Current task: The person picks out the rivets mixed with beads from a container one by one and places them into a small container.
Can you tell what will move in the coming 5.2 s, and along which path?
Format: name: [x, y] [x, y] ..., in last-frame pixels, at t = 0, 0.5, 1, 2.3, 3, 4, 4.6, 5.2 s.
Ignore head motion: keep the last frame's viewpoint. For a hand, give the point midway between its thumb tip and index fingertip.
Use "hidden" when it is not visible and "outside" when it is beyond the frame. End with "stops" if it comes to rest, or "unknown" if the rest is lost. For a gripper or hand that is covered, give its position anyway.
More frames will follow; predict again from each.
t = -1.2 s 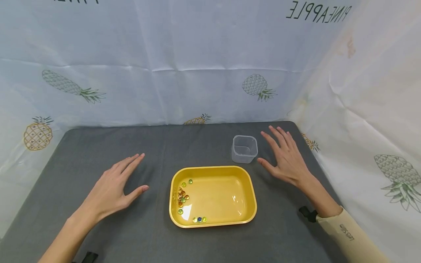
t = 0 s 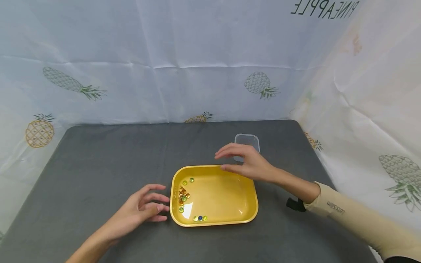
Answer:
left hand: [163, 198] [169, 202] stops
right hand: [219, 167] [194, 177] [181, 188] [179, 197] [179, 200] [179, 201] [180, 198] [180, 196]

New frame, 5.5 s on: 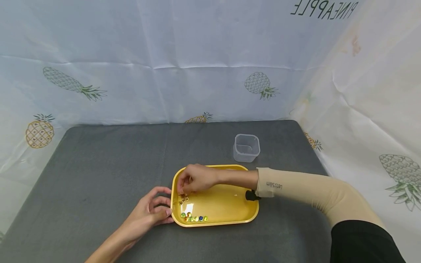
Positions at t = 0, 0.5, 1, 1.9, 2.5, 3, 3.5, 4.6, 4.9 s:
small gold rivet: hidden [181, 187] [182, 176] [196, 155] [215, 140] [227, 137] [237, 134] [243, 134] [244, 135]
right hand: [179, 196] [179, 189] [183, 176] [200, 155] [218, 142] [231, 137] [240, 135] [247, 135] [249, 135]

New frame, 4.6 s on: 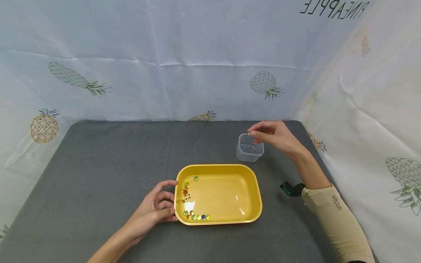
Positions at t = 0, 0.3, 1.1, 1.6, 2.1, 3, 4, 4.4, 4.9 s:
small gold rivet: [248, 134] [249, 135] [250, 136] [249, 139] [250, 140] [248, 152] stops
right hand: [252, 135] [253, 135] [254, 138] [252, 138] [252, 138] [252, 138] [238, 137] [227, 140] [211, 145]

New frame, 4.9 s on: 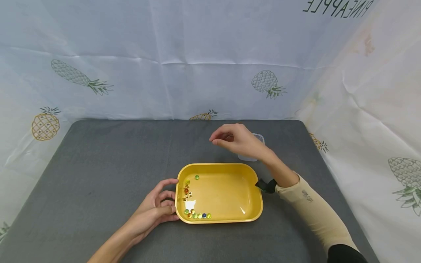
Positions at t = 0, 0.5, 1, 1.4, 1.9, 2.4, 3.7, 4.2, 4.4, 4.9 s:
right hand: [212, 144] [197, 159] [186, 175] [183, 186] [184, 195] [184, 200] stops

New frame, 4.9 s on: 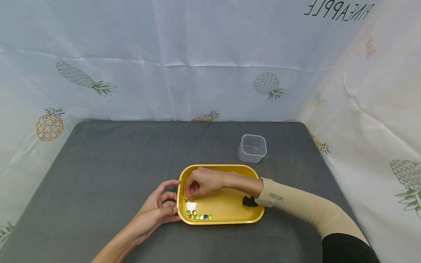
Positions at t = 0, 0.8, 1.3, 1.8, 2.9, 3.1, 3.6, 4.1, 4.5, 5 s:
small gold rivet: hidden [190, 196] [192, 189] [196, 182] [204, 170] [205, 169] [210, 164] [215, 159] [222, 153] [232, 145]
right hand: [188, 201] [189, 198] [193, 190] [196, 184] [205, 172] [207, 171] [211, 167] [218, 161] [224, 155] [236, 148]

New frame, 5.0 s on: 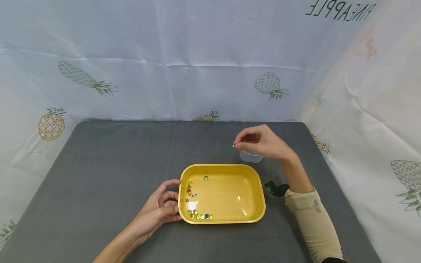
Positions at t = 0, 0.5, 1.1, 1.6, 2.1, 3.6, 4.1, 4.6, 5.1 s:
small gold rivet: [234, 145] [243, 142] [248, 140] [250, 141] [251, 141] [255, 153] stops
right hand: [237, 147] [247, 142] [253, 142] [254, 143] [255, 143] [254, 143] [254, 142] [251, 142] [246, 142]

